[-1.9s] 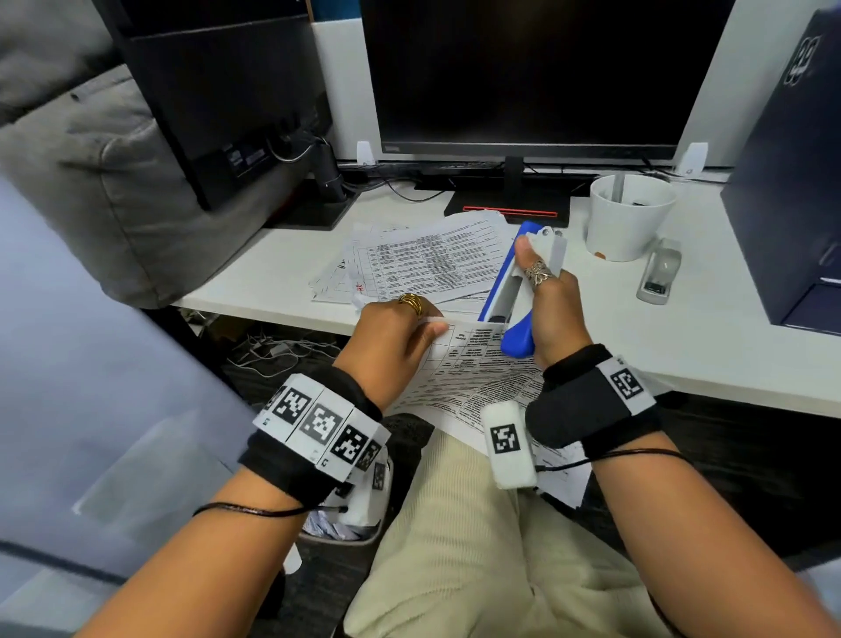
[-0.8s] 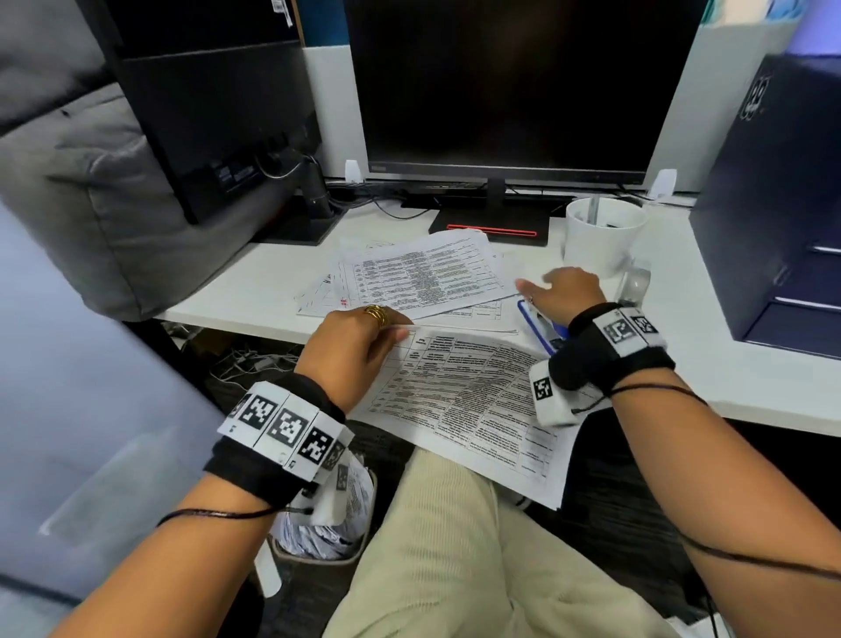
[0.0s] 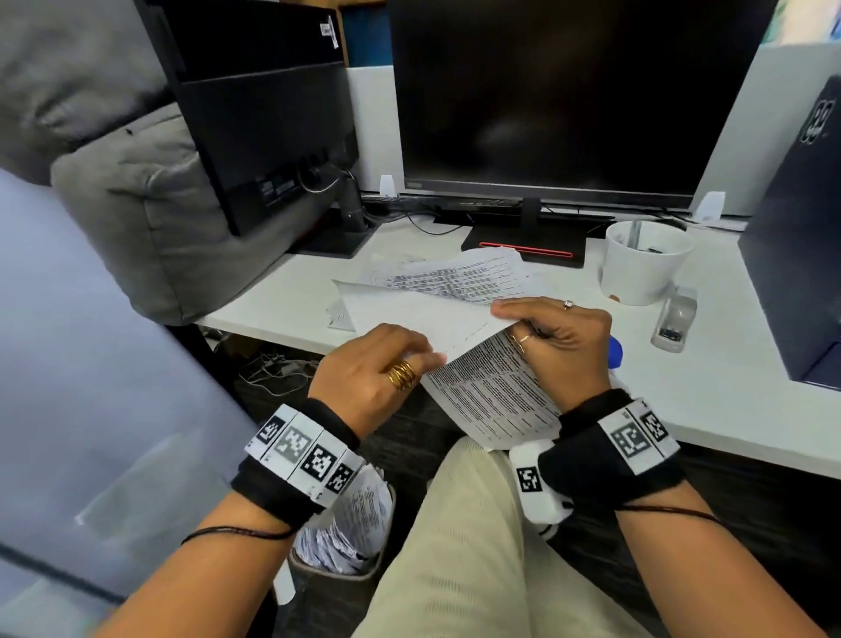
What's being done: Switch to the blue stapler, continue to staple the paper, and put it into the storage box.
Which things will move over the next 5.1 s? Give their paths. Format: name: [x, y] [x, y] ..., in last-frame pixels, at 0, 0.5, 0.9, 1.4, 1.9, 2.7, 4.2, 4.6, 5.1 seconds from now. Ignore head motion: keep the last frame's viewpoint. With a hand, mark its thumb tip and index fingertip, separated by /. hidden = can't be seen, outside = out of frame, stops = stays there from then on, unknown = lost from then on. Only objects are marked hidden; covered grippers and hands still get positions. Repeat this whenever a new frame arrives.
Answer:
blue stapler: [614, 353] [614, 353] [614, 353] [614, 353] [614, 353] [614, 353] [614, 353] [614, 353] [574, 348]
printed paper set: [473, 368] [415, 356] [307, 427] [337, 479] [327, 481] hidden hidden hidden hidden
printed paper set with red HR mark: [463, 278] [463, 278] [463, 278] [463, 278] [463, 278] [463, 278] [411, 354] [402, 385] [427, 395]
left hand: [432, 355]/[438, 349] [336, 309]/[332, 269] [261, 393]/[269, 372] [295, 458]/[292, 432] [337, 493]/[311, 478] [319, 348]/[320, 334] [333, 344]/[299, 284] [383, 316]/[345, 326] [398, 336]/[361, 341]
right hand: [512, 315]/[501, 299] [453, 310]/[445, 294] [361, 401]/[354, 400] [364, 448]/[365, 456] [364, 476]/[338, 466] [367, 363]/[362, 364] [428, 273]/[433, 277] [399, 326]/[407, 327] [569, 316]/[594, 326]

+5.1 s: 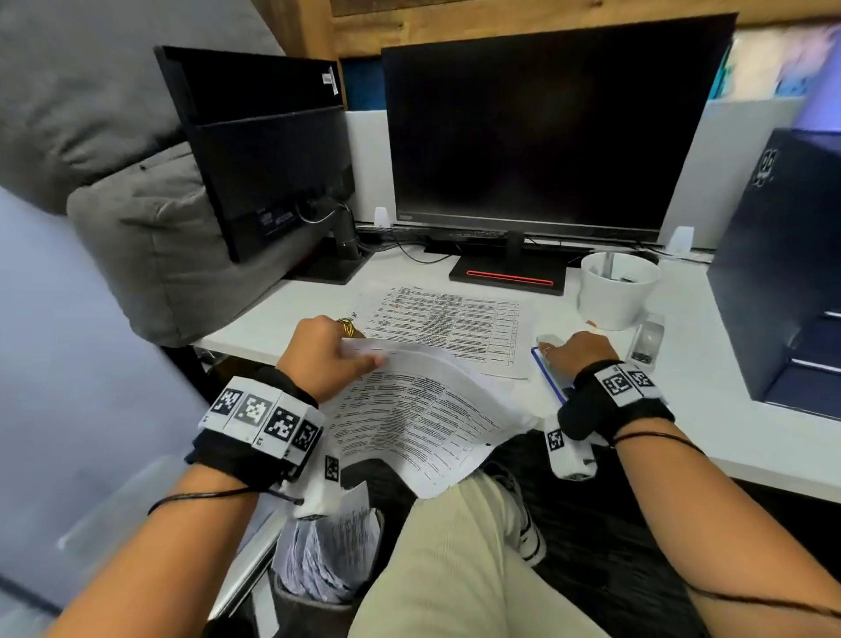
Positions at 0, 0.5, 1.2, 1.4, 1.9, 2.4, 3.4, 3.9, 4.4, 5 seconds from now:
blue stapler: [552, 370] [467, 302] [463, 292] [468, 293] [479, 303] [481, 309] [555, 354] [580, 369] stops
printed paper set with red HR mark: [414, 414] [409, 405] [424, 408] [429, 411] [438, 424] [434, 432] [451, 427] [452, 397] [359, 403] [337, 489]
left hand: [384, 356]/[350, 360] [394, 344]/[367, 359] [413, 337]/[373, 366] [428, 342]/[391, 371] [433, 352]/[394, 382] [435, 361]/[402, 387] [407, 358]/[387, 363] [415, 360]/[414, 353] [282, 368]/[257, 387] [280, 462]/[277, 459]
right hand: [546, 339]/[571, 349] [457, 296]/[473, 267] [452, 263]/[449, 271] [456, 253]/[452, 281] [478, 258]/[463, 284] [471, 263]/[464, 291] [492, 299]/[496, 297] [463, 342]/[455, 330] [382, 349]/[374, 337] [364, 455]/[360, 453]

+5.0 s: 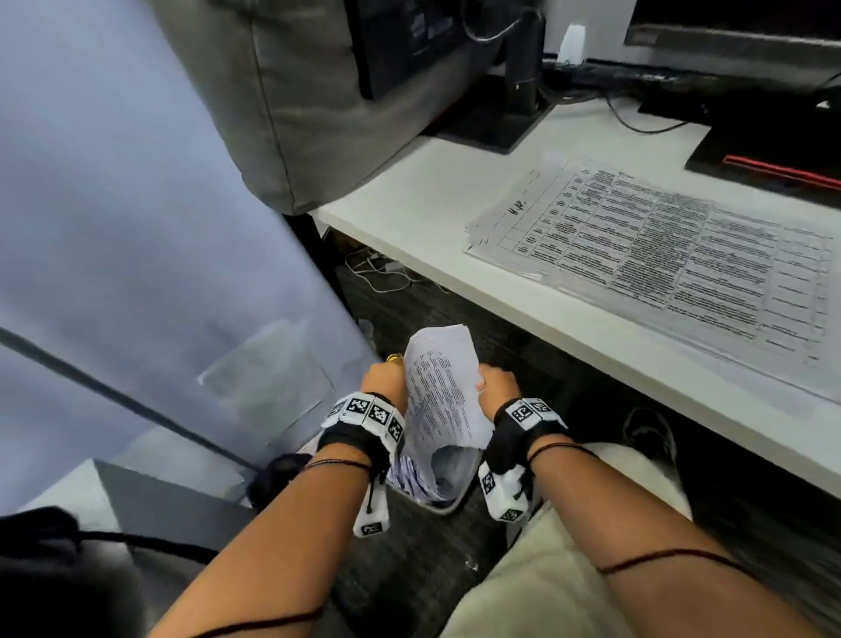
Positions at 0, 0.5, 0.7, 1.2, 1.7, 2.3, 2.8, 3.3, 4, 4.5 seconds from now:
printed paper set with red HR mark: [442, 392] [435, 417] [434, 425] hidden hidden hidden hidden hidden hidden hidden
printed paper set with black H.R. mark: [664, 257] [664, 257] [664, 257] [664, 257] [664, 257] [687, 250] [705, 139] [695, 335] [644, 375] [679, 395]
left hand: [394, 376]/[390, 368] [432, 434]/[409, 399] [439, 453]/[414, 420] [419, 277]/[415, 271] [512, 240]/[468, 233] [482, 202]/[489, 208] [443, 107]/[465, 108] [515, 48]/[484, 23] [544, 177]/[533, 189] [588, 185]/[602, 168]
right hand: [489, 389]/[482, 381] [449, 407]/[428, 396] [468, 450]/[445, 405] [461, 345]/[463, 335] [649, 315]/[652, 286] [646, 340]/[638, 354] [782, 194]/outside outside outside outside

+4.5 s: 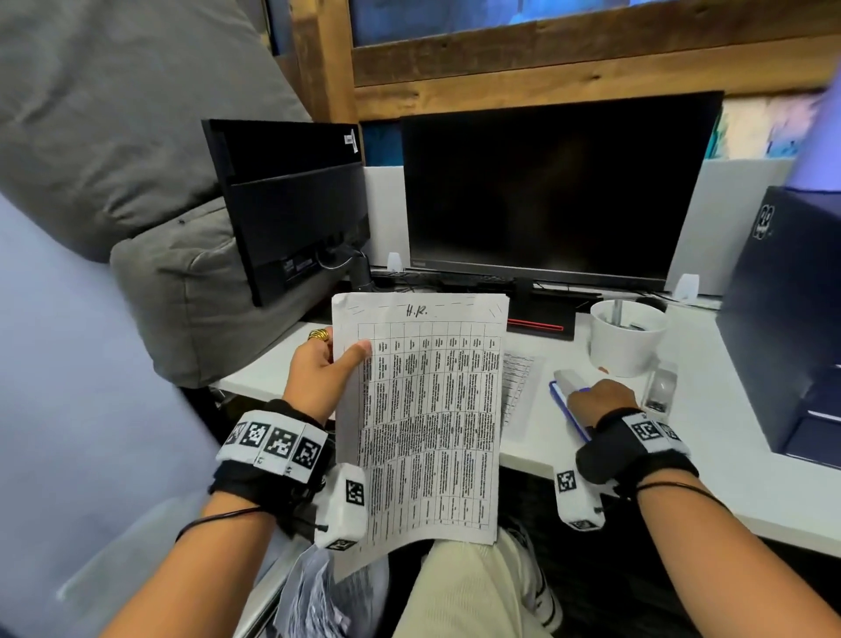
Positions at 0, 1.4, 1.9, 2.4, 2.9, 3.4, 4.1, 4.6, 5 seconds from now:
blue stapler: [570, 403] [482, 279] [496, 280] [575, 288] [573, 408] [579, 410] [588, 414] stops
printed paper set with black H.R. mark: [423, 424] [447, 434] [440, 431] [454, 428] [457, 424] [446, 431] [428, 408] [345, 481] [329, 513]
left hand: [364, 340]/[369, 332] [426, 347]/[407, 386] [425, 350]/[401, 393] [417, 355]/[399, 390] [414, 354]/[405, 380] [419, 369]/[416, 343] [419, 357]/[426, 355] [315, 411]/[313, 408] [277, 486]/[276, 483]
right hand: [577, 394]/[592, 402] [465, 245]/[467, 265] [486, 247]/[487, 269] [576, 259]/[582, 268] [569, 377]/[593, 387] [463, 344]/[465, 337] [464, 346]/[458, 345] [394, 429]/[360, 421] [345, 479]/[333, 480]

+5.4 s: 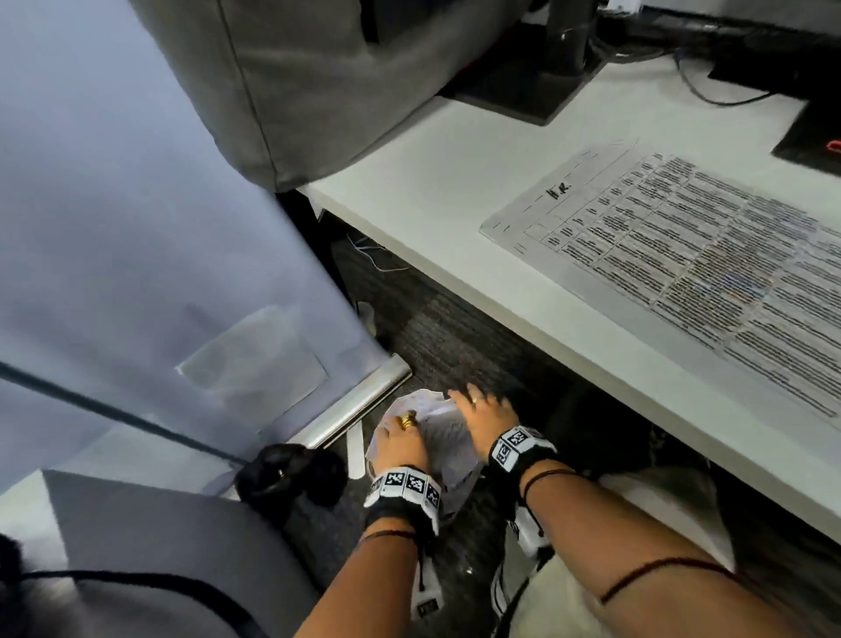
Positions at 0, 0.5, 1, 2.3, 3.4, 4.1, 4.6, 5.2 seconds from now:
printed paper set with black H.R. mark: [440, 434] [443, 462] hidden hidden hidden hidden hidden hidden
printed paper set with black H.R. mark: [710, 276] [710, 276] [710, 276] [787, 450] outside outside outside outside
left hand: [410, 438]/[405, 413] [402, 354]/[398, 334] [542, 239]/[489, 213] [673, 83]/[656, 64] outside unknown
right hand: [475, 434]/[454, 390] [448, 381]/[453, 356] [710, 350]/[722, 307] outside unknown

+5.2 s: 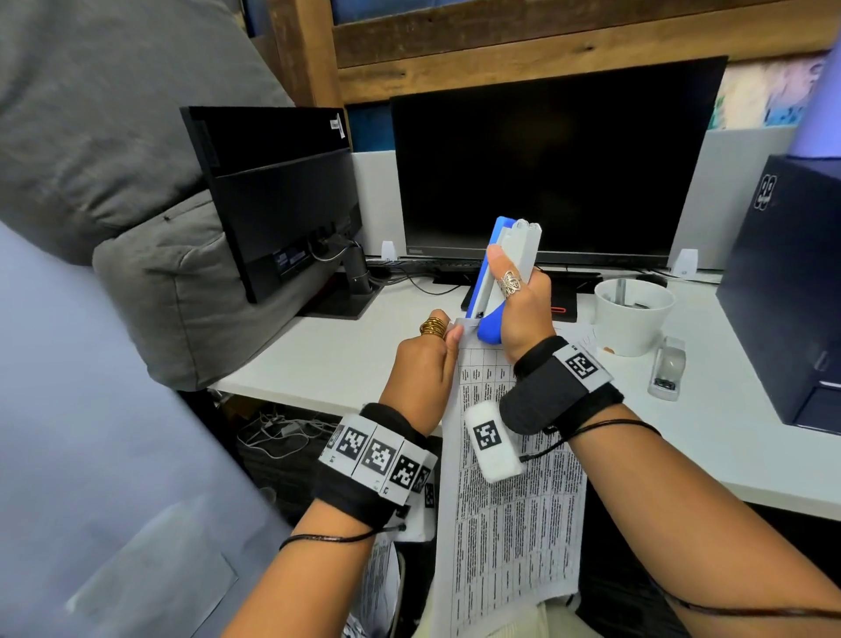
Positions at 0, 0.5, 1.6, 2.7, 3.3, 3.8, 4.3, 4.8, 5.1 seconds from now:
blue stapler: [501, 279] [534, 274] hidden hidden [698, 376] stops
printed paper set with black H.R. mark: [513, 480] [527, 476] [600, 476] [529, 446] [515, 390] [500, 394] [477, 401] [409, 422] [370, 490]
left hand: [458, 327]/[454, 364] [467, 328]/[463, 369] [536, 321]/[526, 344] [491, 305]/[477, 322] [496, 316]/[498, 299] [485, 314]/[495, 299] [449, 321]/[454, 324] [360, 350]/[357, 350] [311, 434]/[305, 439]
right hand: [490, 249]/[483, 258] [531, 238]/[516, 258] [657, 331]/[696, 336] [541, 300]/[529, 290] [533, 305]/[525, 296] [521, 309]/[508, 293] [506, 320]/[495, 308] [470, 382]/[452, 380] [409, 427]/[392, 440]

